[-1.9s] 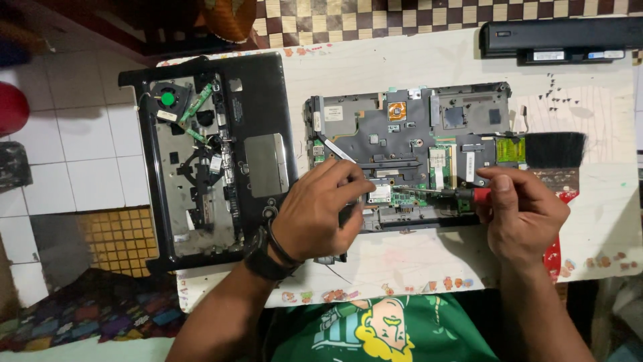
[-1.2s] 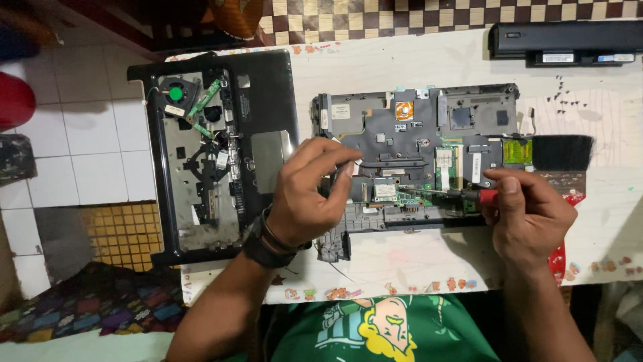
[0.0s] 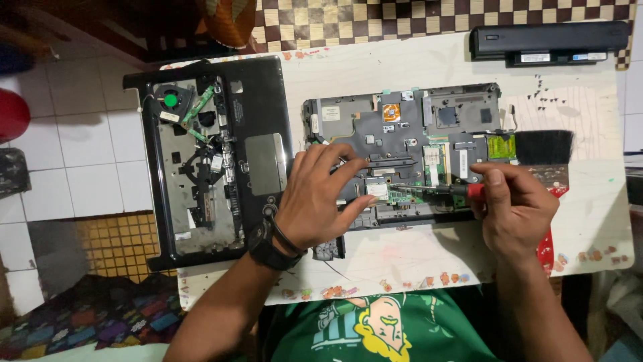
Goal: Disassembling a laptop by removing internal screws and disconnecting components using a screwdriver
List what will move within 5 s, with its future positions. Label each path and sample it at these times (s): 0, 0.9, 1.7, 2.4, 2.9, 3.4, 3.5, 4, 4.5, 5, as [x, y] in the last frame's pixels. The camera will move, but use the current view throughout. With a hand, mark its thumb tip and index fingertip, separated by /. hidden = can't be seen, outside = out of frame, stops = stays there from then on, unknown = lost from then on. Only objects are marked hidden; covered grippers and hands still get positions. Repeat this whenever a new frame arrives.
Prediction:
left hand: [376, 198]/[364, 163] [364, 192]/[363, 165] [364, 191]/[362, 165] [375, 202]/[364, 174] [373, 203]/[365, 173] [373, 204]/[368, 176] [374, 204]/[368, 176] [371, 205]/[369, 176] [373, 206]/[369, 176] [381, 200]/[368, 174]

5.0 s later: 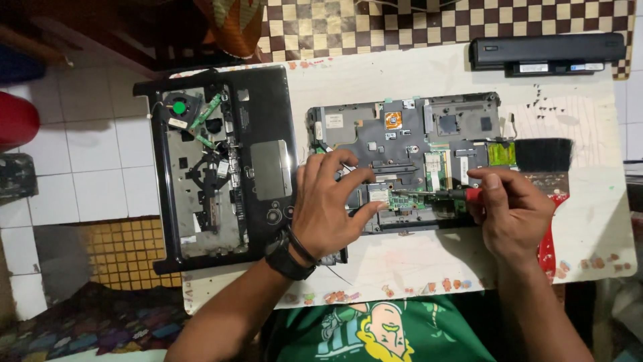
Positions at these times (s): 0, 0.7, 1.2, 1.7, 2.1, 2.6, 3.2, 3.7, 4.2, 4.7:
red and black handled screwdriver: [457, 194] [459, 194] [458, 194] [459, 194] [459, 195] [460, 196] [465, 196] [493, 169] [461, 146] [484, 165]
right hand: [491, 174]/[476, 174] [494, 173]/[478, 172] [492, 175]/[476, 174] [493, 174]/[477, 173] [493, 175]/[477, 175] [494, 174]/[477, 175] [501, 178]/[484, 176] [525, 165]/[529, 161] [474, 136]/[481, 136] [508, 156]/[510, 152]

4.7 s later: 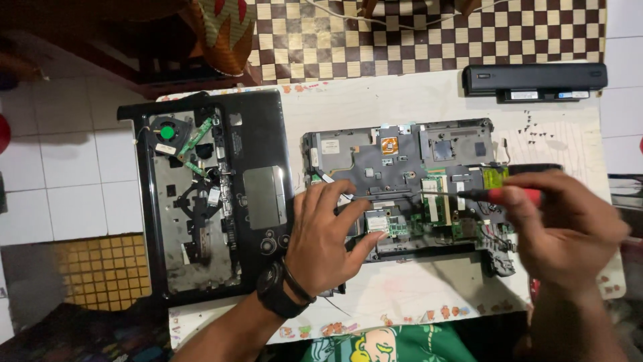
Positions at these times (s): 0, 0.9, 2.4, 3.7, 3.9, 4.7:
red and black handled screwdriver: [482, 195] [599, 166] [572, 179] [591, 172] [594, 170] [566, 228]
left hand: [383, 233]/[365, 207] [379, 225]/[365, 208] [378, 221]/[363, 207] [376, 223]/[363, 207] [377, 223]/[364, 207] [376, 230]/[362, 209]
right hand: [506, 187]/[508, 183] [634, 159]/[634, 163] [573, 193]/[562, 147] [580, 181]/[582, 127] [583, 179]/[583, 135] [550, 230]/[548, 199]

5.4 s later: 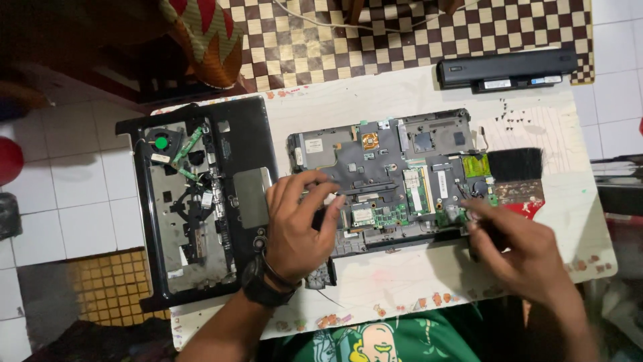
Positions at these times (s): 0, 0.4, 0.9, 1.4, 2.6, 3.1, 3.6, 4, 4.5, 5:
red and black handled screwdriver: [486, 226] [436, 249] [449, 250] [530, 240] [527, 234] [531, 240] [525, 240] stops
left hand: [341, 199]/[338, 191] [320, 187]/[322, 177] [309, 183]/[317, 170] [373, 263]/[361, 215] [388, 281]/[363, 229] [380, 273]/[364, 226] [381, 271]/[366, 226] [381, 272]/[367, 228] [380, 272]/[366, 226] [375, 270]/[363, 225]
right hand: [472, 235]/[465, 205] [427, 257]/[417, 228] [437, 256]/[429, 229] [514, 242]/[516, 223] [512, 230]/[512, 221] [516, 234]/[513, 230] [512, 237]/[510, 229] [509, 237]/[508, 228] [509, 237]/[507, 227] [509, 236]/[505, 223]

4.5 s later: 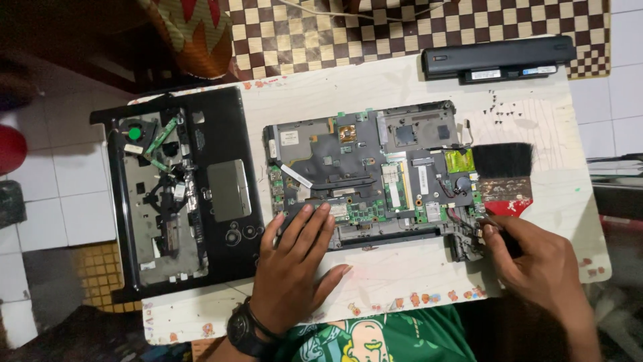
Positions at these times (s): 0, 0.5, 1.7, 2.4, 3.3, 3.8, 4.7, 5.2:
red and black handled screwdriver: [506, 238] [506, 236] [494, 240] [494, 241] [495, 237] [500, 229] [491, 224] [491, 225]
left hand: [349, 266]/[334, 218] [345, 264]/[333, 217] [317, 269]/[284, 235] [318, 271]/[286, 241] [324, 272]/[290, 241] [321, 270]/[289, 241] [403, 221]/[378, 173] [404, 217]/[378, 172]
right hand: [490, 234]/[489, 223] [490, 232]/[488, 219] [473, 238]/[488, 223] [470, 241]/[483, 225] [469, 238]/[481, 219] [477, 224]/[492, 210] [467, 225]/[483, 202] [469, 226]/[481, 208]

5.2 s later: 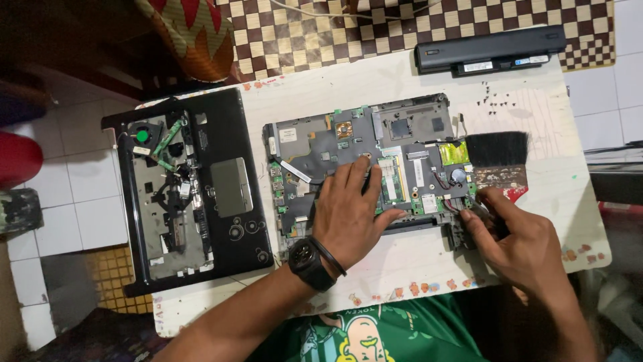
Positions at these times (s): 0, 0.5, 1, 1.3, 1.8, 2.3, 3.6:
red and black handled screwdriver: [489, 217] [492, 218] [492, 218] [487, 218] [489, 214] [494, 216] [485, 231]
left hand: [403, 211]/[377, 169] [404, 209]/[376, 168] [402, 208]/[377, 168] [402, 209]/[378, 169] [329, 217]/[313, 188] [288, 257]/[275, 235] [311, 245]/[279, 220]
right hand: [467, 219]/[479, 201] [467, 219]/[479, 201] [464, 220]/[478, 194] [459, 223]/[478, 198] [461, 216]/[480, 196] [462, 215]/[486, 193] [460, 225]/[466, 208]

